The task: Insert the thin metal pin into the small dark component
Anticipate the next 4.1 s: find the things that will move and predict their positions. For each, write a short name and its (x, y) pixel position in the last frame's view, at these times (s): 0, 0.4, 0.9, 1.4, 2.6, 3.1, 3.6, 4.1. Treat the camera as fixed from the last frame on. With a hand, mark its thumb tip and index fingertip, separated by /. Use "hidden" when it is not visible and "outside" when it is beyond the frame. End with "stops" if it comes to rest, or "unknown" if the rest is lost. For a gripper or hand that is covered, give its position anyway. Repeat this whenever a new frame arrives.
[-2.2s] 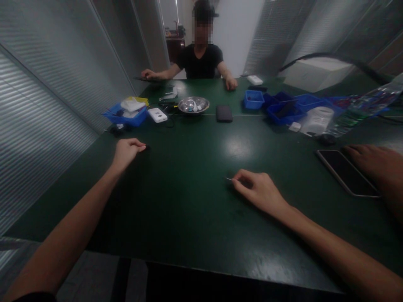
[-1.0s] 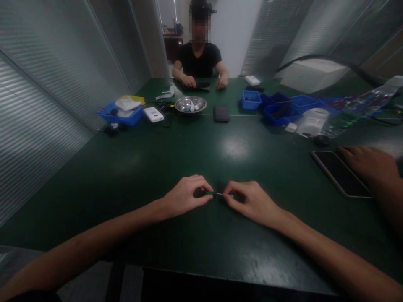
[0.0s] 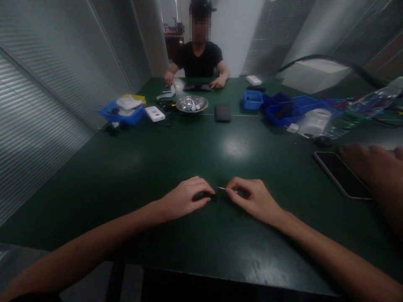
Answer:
small dark component: (212, 196) (163, 157) (143, 148) (143, 148) (143, 148) (144, 147) (197, 179) (211, 191)
left hand: (210, 202)/(218, 198) (160, 162)/(165, 156) (136, 153)/(133, 150) (132, 150)/(130, 146) (144, 149)/(142, 145) (144, 149)/(142, 146) (195, 181)/(198, 179) (212, 197)/(214, 192)

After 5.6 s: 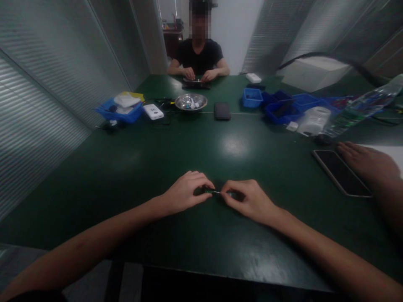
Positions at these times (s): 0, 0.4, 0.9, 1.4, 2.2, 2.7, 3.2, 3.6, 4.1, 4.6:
small dark component: (210, 190) (209, 190) (209, 190) (170, 161) (135, 145) stops
left hand: (212, 197)/(215, 191) (209, 197)/(214, 192) (209, 196)/(214, 192) (164, 163)/(174, 159) (127, 148)/(124, 147) (128, 144)/(125, 139) (126, 145)/(124, 139) (133, 144)/(130, 139) (136, 146)/(134, 142) (137, 144)/(134, 141)

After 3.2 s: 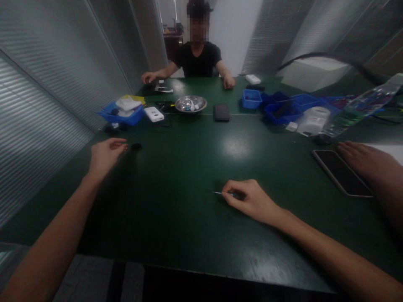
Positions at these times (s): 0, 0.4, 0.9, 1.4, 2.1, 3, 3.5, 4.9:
small dark component: (136, 147) (136, 147) (138, 146) (137, 147) (137, 147) (210, 189) stops
left hand: (127, 147)/(125, 142) (133, 146)/(131, 141) (137, 147)/(135, 143) (138, 146)/(135, 143) (137, 147)/(137, 147) (208, 192)/(212, 191) (209, 193)/(212, 191) (208, 195)/(213, 186)
right hand: (224, 195)/(224, 200) (225, 196)/(225, 200) (224, 196)/(224, 200) (224, 197)/(225, 200) (224, 197)/(225, 201) (225, 193)/(225, 197) (225, 193)/(224, 196) (219, 191)/(218, 194)

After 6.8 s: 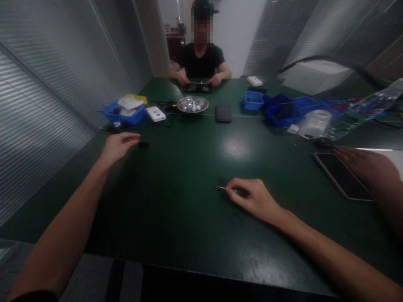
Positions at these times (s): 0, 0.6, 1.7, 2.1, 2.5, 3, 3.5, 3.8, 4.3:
thin metal pin: (223, 188) (223, 188) (222, 189) (222, 189) (220, 191) (218, 197) (211, 195) (219, 191) (220, 191)
small dark component: (143, 145) (143, 145) (145, 144) (167, 148) (207, 191) (208, 195) (207, 194) (207, 195) (154, 147)
left hand: (138, 142)/(139, 137) (141, 143)/(141, 140) (144, 146)/(142, 142) (167, 151)/(167, 147) (207, 196)/(210, 192) (209, 200)/(210, 195) (209, 199)/(211, 196) (206, 200)/(211, 196) (154, 150)/(155, 145)
right hand: (228, 191)/(227, 194) (228, 192)/(227, 195) (228, 192)/(227, 196) (228, 192)/(227, 195) (226, 194)/(226, 198) (225, 200)/(224, 203) (217, 198)/(216, 201) (225, 194)/(224, 197) (226, 195)/(226, 198)

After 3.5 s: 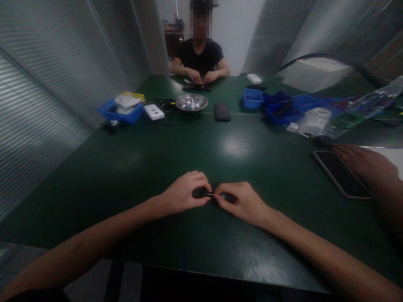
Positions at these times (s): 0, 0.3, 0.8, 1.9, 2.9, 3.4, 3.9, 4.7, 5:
thin metal pin: (212, 195) (219, 190) stops
small dark component: (207, 194) (207, 194) (153, 146) (140, 143) (141, 142) (141, 142) (142, 143) (210, 194) (209, 193)
left hand: (210, 199)/(212, 195) (206, 200)/(211, 196) (153, 149)/(153, 144) (132, 141)/(131, 137) (141, 144)/(140, 140) (141, 142)/(140, 140) (142, 143)/(141, 141) (211, 202)/(215, 196) (211, 199)/(212, 195)
right hand: (217, 198)/(217, 200) (225, 193)/(225, 197) stops

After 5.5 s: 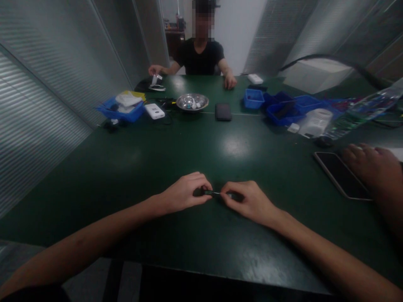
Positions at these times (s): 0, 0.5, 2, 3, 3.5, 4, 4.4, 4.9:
small dark component: (208, 192) (206, 196) (161, 149) hidden hidden hidden (135, 140) (140, 140)
left hand: (211, 199)/(212, 194) (202, 199)/(212, 198) (139, 149)/(142, 146) (138, 140)/(144, 136) (137, 141)/(142, 137) (134, 139)/(140, 137) (133, 139)/(135, 138) (139, 142)/(142, 139)

